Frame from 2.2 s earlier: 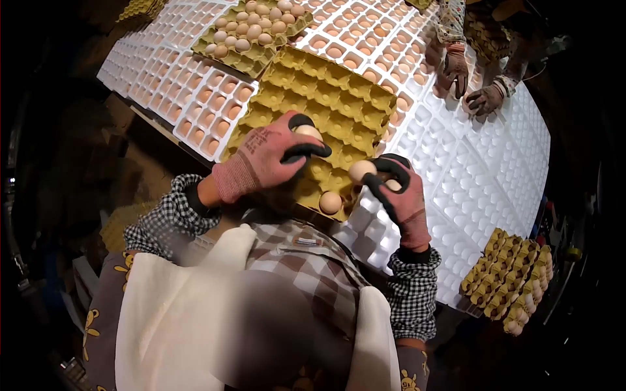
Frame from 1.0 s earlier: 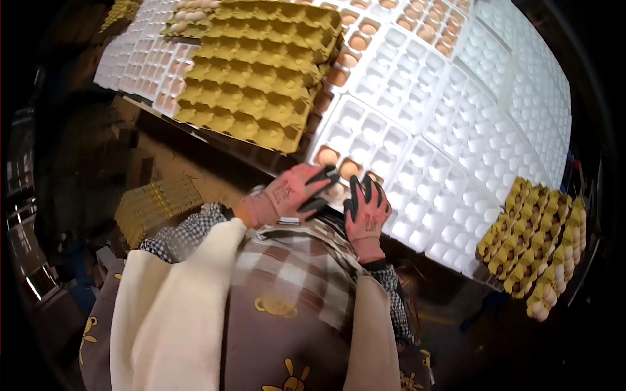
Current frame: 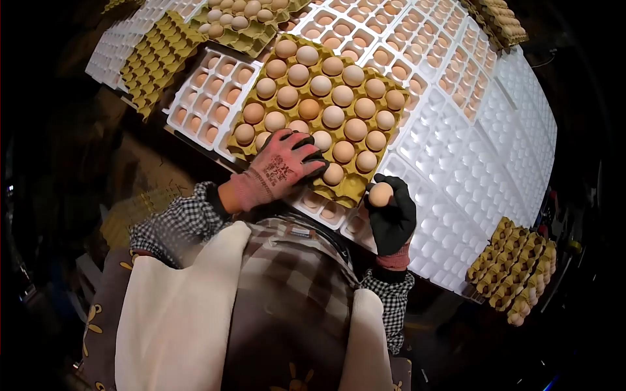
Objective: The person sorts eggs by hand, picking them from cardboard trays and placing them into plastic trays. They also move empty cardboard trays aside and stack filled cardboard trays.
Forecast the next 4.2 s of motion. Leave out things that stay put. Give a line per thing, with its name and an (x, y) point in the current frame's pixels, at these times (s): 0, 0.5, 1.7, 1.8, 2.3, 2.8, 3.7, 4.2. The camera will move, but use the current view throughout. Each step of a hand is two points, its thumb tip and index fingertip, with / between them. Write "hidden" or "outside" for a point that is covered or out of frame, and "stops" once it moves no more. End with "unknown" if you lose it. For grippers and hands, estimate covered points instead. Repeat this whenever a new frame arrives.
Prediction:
handful of eggs: (381, 195) (396, 187) (426, 194) hidden hidden hidden hidden hidden
handful of eggs: (305, 143) (324, 125) (394, 177) hidden hidden hidden hidden hidden
handful of eggs: hidden hidden hidden hidden (397, 144) (430, 121) (443, 179) (439, 153)
handful of eggs: hidden hidden hidden hidden (347, 100) (378, 69) (429, 154) (427, 137)
left hand: (295, 176)/(316, 153) (321, 159)/(333, 134) (396, 192)/(408, 168) (399, 201)/(414, 181) (353, 114)/(356, 89) (370, 93)/(385, 73) (421, 173)/(429, 153) (425, 155)/(433, 130)
right hand: (371, 199)/(380, 183) (396, 184)/(397, 161) (416, 188)/(432, 173) (413, 188)/(428, 172) (399, 142)/(395, 130) (434, 114)/(425, 102) (436, 182)/(453, 173) (440, 153)/(452, 137)

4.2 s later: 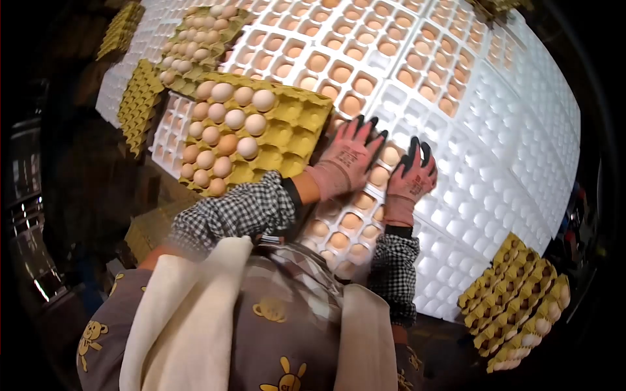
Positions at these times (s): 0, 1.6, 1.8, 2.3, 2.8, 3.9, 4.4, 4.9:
handful of eggs: hidden (236, 107) (249, 80) (216, 92) (233, 198) (409, 301) (385, 285) hidden
handful of eggs: hidden (195, 88) (187, 82) (173, 90) (196, 104) (390, 276) (371, 273) hidden
handful of eggs: hidden hidden hidden hidden hidden hidden (187, 195) (176, 167)
left hand: (371, 171)/(381, 137) (193, 93)/(203, 72) (192, 90)/(199, 69) (174, 102)/(183, 73) (192, 116)/(198, 96) (379, 282)/(400, 265) (209, 213)/(203, 195) (181, 187)/(177, 165)
right hand: (401, 164)/(416, 141) (249, 97)/(252, 87) (239, 105)/(245, 77) (236, 83)/(239, 77) (250, 198)/(238, 174) (405, 293)/(425, 286) (408, 274)/(425, 265) (207, 197)/(205, 178)

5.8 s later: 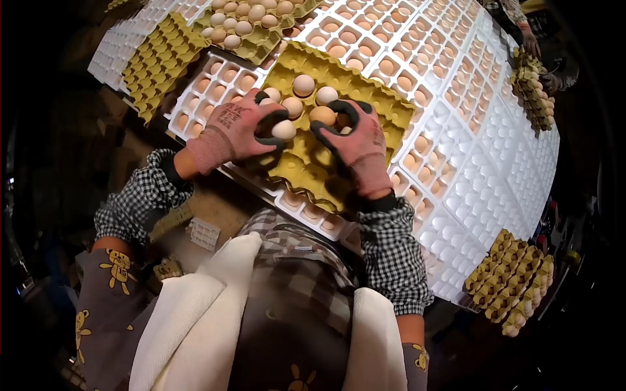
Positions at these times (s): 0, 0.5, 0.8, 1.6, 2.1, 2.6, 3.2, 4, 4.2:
handful of eggs: (277, 119) (414, 243) (446, 232) hidden hidden hidden hidden hidden hidden
handful of eggs: (330, 119) (435, 263) (442, 249) hidden hidden hidden hidden hidden hidden
handful of eggs: hidden (282, 114) (282, 114) (291, 106) (255, 116) (267, 86) (449, 203) (475, 199) hidden
handful of eggs: hidden (316, 90) (316, 90) (316, 90) (318, 88) (362, 128) (442, 231) (481, 208) hidden
left hand: (276, 140)/(285, 118) (413, 254)/(421, 231) (440, 247)/(449, 237) (282, 123)/(292, 92) (245, 143)/(252, 111) (256, 114)/(269, 88) (444, 209)/(441, 186) (467, 205)/(477, 194) (458, 203)/(470, 185)
right hand: (322, 136)/(336, 110) (426, 267)/(436, 257) (438, 255)/(451, 243) (421, 183)/(440, 164) (315, 90)/(324, 72) (379, 112)/(344, 104) (455, 231)/(447, 220) (480, 207)/(490, 199) (472, 203)/(480, 192)

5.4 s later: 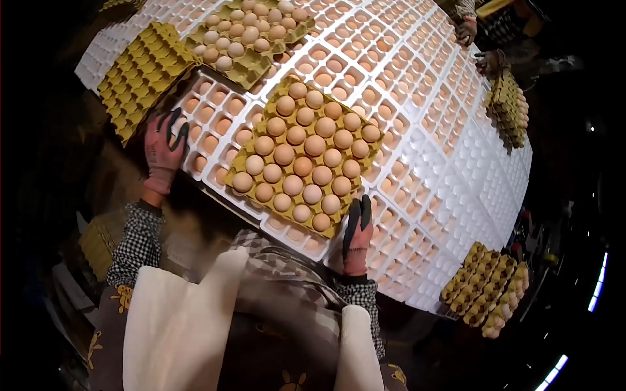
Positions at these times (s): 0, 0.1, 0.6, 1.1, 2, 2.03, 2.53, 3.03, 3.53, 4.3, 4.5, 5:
yellow cardboard egg tray: (306, 156) (306, 156) (354, 197) (350, 192) stops
pale egg: (302, 213) (302, 213) (302, 213) (363, 258) (199, 28) (199, 28) hidden hidden hidden hidden hidden hidden
handful of eggs: hidden hidden hidden hidden hidden hidden (305, 234) (307, 219) (294, 202) (336, 215) (374, 231) (460, 208)
handful of eggs: hidden hidden hidden hidden hidden hidden (350, 245) (353, 224) (365, 211) (393, 231) (409, 239) (452, 221)
left hand: (181, 132)/(174, 112) (233, 140)/(233, 124) (297, 183)/(293, 173) (353, 262)/(362, 245) (201, 24)/(189, 28) (202, 26)/(192, 27) (296, 239)/(303, 222) (311, 224)/(312, 204) (300, 204)/(310, 187) (330, 232)/(339, 200) (369, 248)/(378, 219) (456, 217)/(461, 199)
right hand: (354, 210)/(364, 198) (353, 199)/(356, 191) (397, 229)/(396, 220) (379, 246)/(389, 232) (391, 240)/(381, 230) (391, 242)/(381, 231) (341, 262)/(344, 240) (342, 240)/(349, 222) (361, 215)/(361, 197) (409, 226)/(391, 214) (425, 235)/(406, 225) (447, 222)/(461, 215)

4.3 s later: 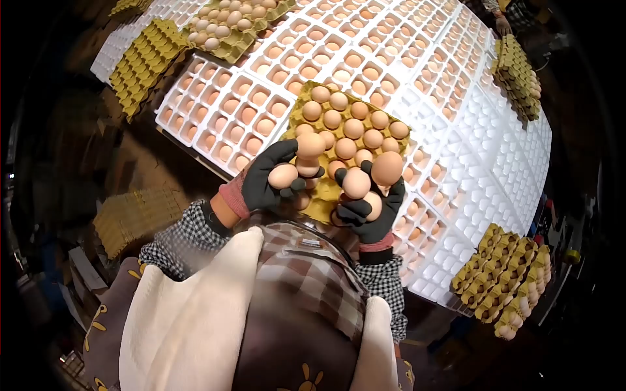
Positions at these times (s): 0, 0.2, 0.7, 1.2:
handful of eggs: (299, 162) (344, 181) (464, 173) (460, 151)
handful of eggs: (370, 184) (395, 199) (459, 192) (476, 165)
left hand: (292, 179)/(304, 147) (339, 202)/(348, 167) (460, 183)/(464, 162) (462, 153)/(470, 139)
right hand: (389, 178)/(364, 163) (417, 196)/(389, 181) (454, 193)/(470, 186) (475, 162)/(483, 153)

